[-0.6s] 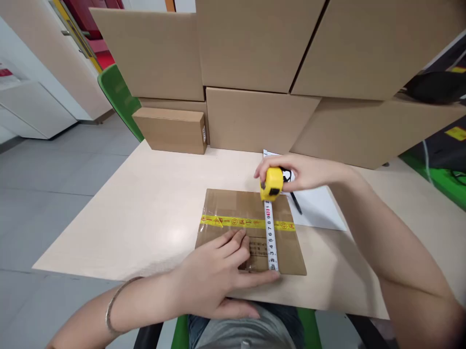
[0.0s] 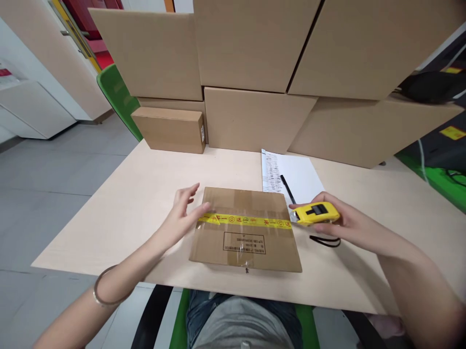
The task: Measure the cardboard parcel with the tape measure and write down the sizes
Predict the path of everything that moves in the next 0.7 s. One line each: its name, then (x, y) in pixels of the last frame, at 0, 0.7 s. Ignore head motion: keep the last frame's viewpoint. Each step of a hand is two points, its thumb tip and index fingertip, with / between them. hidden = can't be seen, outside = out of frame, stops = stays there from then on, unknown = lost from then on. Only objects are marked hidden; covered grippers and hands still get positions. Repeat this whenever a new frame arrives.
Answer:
cardboard parcel with yellow tape: (245, 228) (257, 220)
yellow tape measure: (316, 212) (329, 191)
left hand: (206, 204)/(202, 188) (209, 249)/(205, 198)
right hand: (308, 224)/(312, 215) (312, 207)/(317, 188)

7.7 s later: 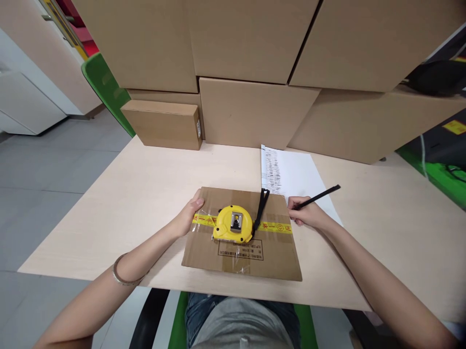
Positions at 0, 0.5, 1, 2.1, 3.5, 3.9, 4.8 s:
yellow tape measure: (234, 224) (234, 224) (234, 224) (216, 207) (266, 245) (273, 250) (269, 253)
black pen: (317, 197) (318, 196) (291, 186) (287, 197) stops
right hand: (282, 211)/(294, 213) (284, 210)/(294, 212) (289, 199)/(303, 210) (203, 225)/(201, 203) (264, 260)/(247, 256) (277, 259)/(259, 263) (282, 261)/(259, 256)

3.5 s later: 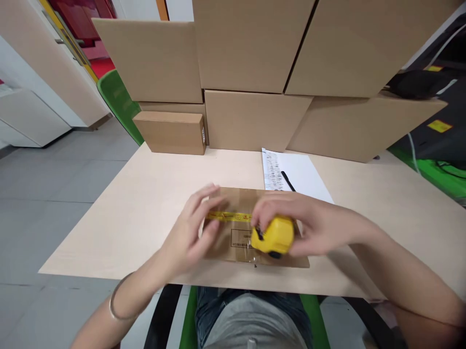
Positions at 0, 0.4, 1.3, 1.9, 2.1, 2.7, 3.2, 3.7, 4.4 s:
cardboard parcel with yellow tape: (248, 226) (248, 226) (248, 226) (249, 226) (255, 218) (264, 223) (265, 221) (265, 214) (264, 214)
yellow tape measure: (274, 237) (280, 242) (277, 245) (318, 212) (347, 213) (223, 189) (235, 182) (313, 192) (271, 186)
left hand: (218, 218)/(231, 199) (262, 302)/(264, 259) (265, 325)/(272, 257) (209, 196)/(217, 187) (212, 211)/(212, 180) (219, 241)/(196, 184) (219, 244)/(197, 182) (219, 243)/(218, 199) (220, 243)/(212, 194)
right hand: (274, 243)/(260, 237) (285, 243)/(270, 246) (290, 245)/(269, 240) (313, 208)/(314, 214) (350, 209)/(337, 206) (221, 202)/(225, 192) (235, 200)/(236, 185) (306, 206)/(302, 192) (272, 201)/(266, 181)

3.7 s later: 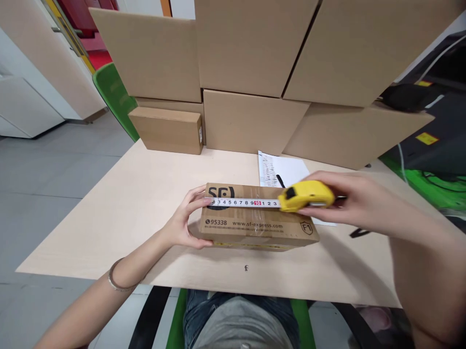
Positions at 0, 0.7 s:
yellow tape measure: (307, 197) (267, 189)
right hand: (299, 211)/(295, 198) (265, 205)/(260, 185)

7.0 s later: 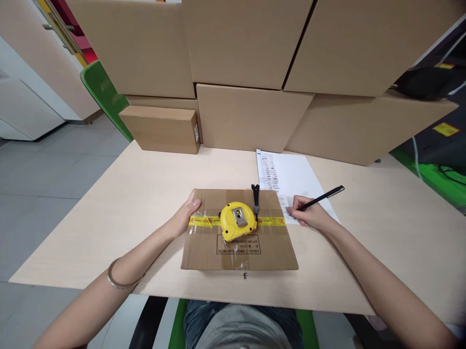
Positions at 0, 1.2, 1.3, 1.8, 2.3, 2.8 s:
yellow tape measure: (237, 221) (237, 221) (237, 221) (227, 220) (231, 209) (310, 210)
black pen: (320, 198) (285, 197) (275, 195) stops
left hand: (201, 197)/(212, 189) (199, 197)/(204, 183) (200, 199)/(208, 191) (180, 191)/(211, 202) (199, 211)/(212, 202) (200, 210)/(212, 202)
right hand: (286, 211)/(300, 213) (284, 196)/(296, 206) (286, 186)/(294, 197) (222, 236)/(221, 207) (227, 222)/(223, 204) (302, 224)/(300, 209)

